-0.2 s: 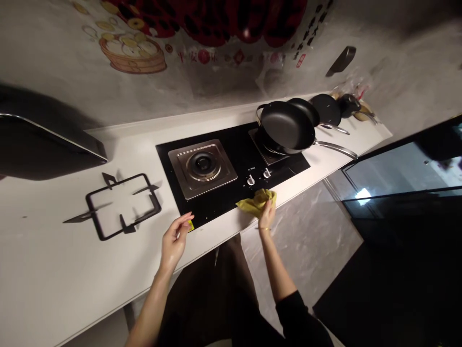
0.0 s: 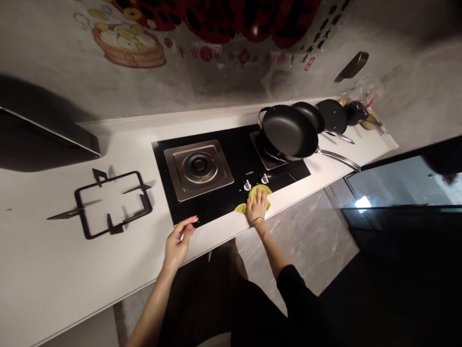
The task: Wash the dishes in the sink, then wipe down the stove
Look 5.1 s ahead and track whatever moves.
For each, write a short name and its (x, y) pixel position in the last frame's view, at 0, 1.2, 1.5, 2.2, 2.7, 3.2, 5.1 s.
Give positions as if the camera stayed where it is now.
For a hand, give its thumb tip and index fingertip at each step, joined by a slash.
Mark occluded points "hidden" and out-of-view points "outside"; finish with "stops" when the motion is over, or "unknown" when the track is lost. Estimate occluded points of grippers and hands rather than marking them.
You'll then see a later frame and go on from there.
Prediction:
yellow cleaning cloth: (255, 199) (258, 192) (279, 178) (282, 178) (288, 187) (288, 167) hidden
left hand: (191, 224)/(194, 218) (194, 214)/(195, 211) (202, 214)/(203, 211) (207, 214)/(207, 213) (208, 212)/(210, 210) (274, 156)/(276, 153) unknown
right hand: (247, 200)/(251, 192) (264, 191)/(259, 184) (290, 171)/(287, 168) (285, 169)/(285, 165) (291, 178)/(287, 175) (295, 163)/(292, 161) unknown

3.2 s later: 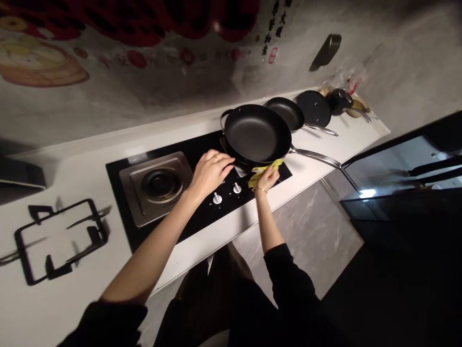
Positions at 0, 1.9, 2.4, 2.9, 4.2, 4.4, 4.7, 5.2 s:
yellow cleaning cloth: (261, 173) hidden hidden hidden (282, 179) (278, 179) (249, 199) (275, 177)

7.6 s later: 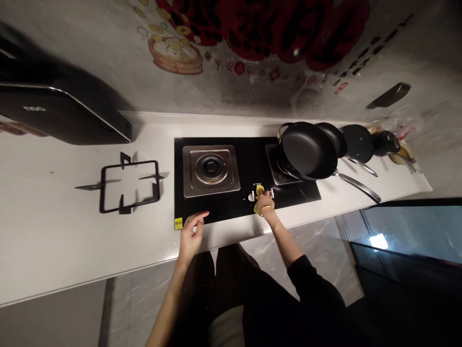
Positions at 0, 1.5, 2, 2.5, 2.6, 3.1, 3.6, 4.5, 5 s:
yellow cleaning cloth: (259, 195) (242, 167) (225, 196) (219, 187) (231, 183) (207, 190) (193, 182) (182, 175) (183, 191)
left hand: (202, 217)/(208, 213) (196, 224)/(202, 218) (202, 218)/(209, 213) (191, 223)/(199, 217) (188, 222)/(197, 216) (168, 226)/(178, 219) (143, 230)/(156, 223) (114, 230)/(131, 224) (115, 227)/(133, 220)
right hand: (260, 200)/(262, 187) (244, 176)/(238, 165) (232, 205)/(228, 190) (227, 197)/(220, 185) (232, 196)/(227, 183) (213, 201)/(207, 188) (194, 193)/(190, 180) (185, 183)/(183, 172) (182, 203)/(180, 190)

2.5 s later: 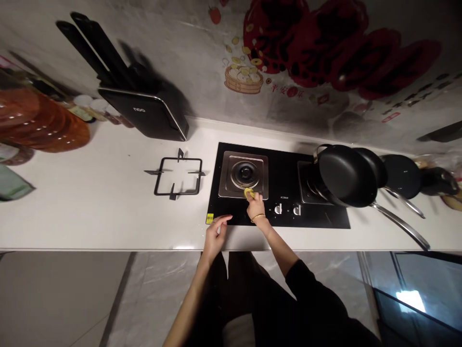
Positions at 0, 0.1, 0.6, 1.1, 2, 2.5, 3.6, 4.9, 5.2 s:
yellow cleaning cloth: (249, 194) (260, 193) (237, 194) (228, 185) (221, 177) (217, 191) (261, 158) (278, 163) (277, 162)
left hand: (225, 222)/(232, 218) (223, 221)/(231, 217) (208, 220)/(216, 216) (188, 219)/(197, 215) (168, 212)/(179, 210) (170, 211)/(182, 208) (220, 205)/(225, 204) (212, 209)/(217, 208) (212, 211)/(218, 208)
right hand: (255, 205)/(250, 192) (259, 206)/(256, 192) (242, 206)/(238, 193) (227, 195)/(225, 182) (222, 185)/(221, 174) (215, 202)/(215, 189) (267, 166)/(259, 160) (281, 161)/(279, 155) (276, 160)/(280, 151)

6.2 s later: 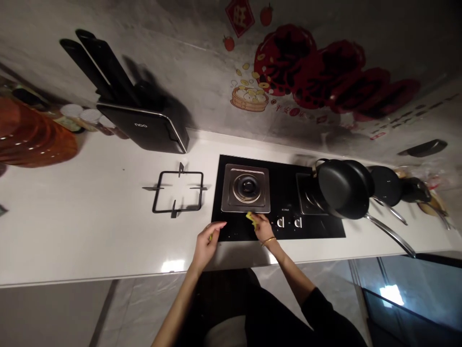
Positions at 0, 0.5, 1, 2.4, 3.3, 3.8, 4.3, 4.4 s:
yellow cleaning cloth: (252, 217) (263, 210) (240, 207) (265, 204) (265, 180) (263, 180) (265, 179) (272, 186)
left hand: (218, 228)/(225, 224) (212, 233)/(219, 230) (216, 233)/(223, 231) (212, 234)/(218, 230) (234, 227)/(239, 224) (250, 228)/(257, 227) (244, 226)/(251, 226) (243, 225)/(250, 225)
right hand: (262, 223)/(252, 211) (265, 216)/(261, 204) (243, 220)/(238, 206) (267, 210)/(261, 199) (263, 182)/(256, 178) (264, 184)/(257, 179) stops

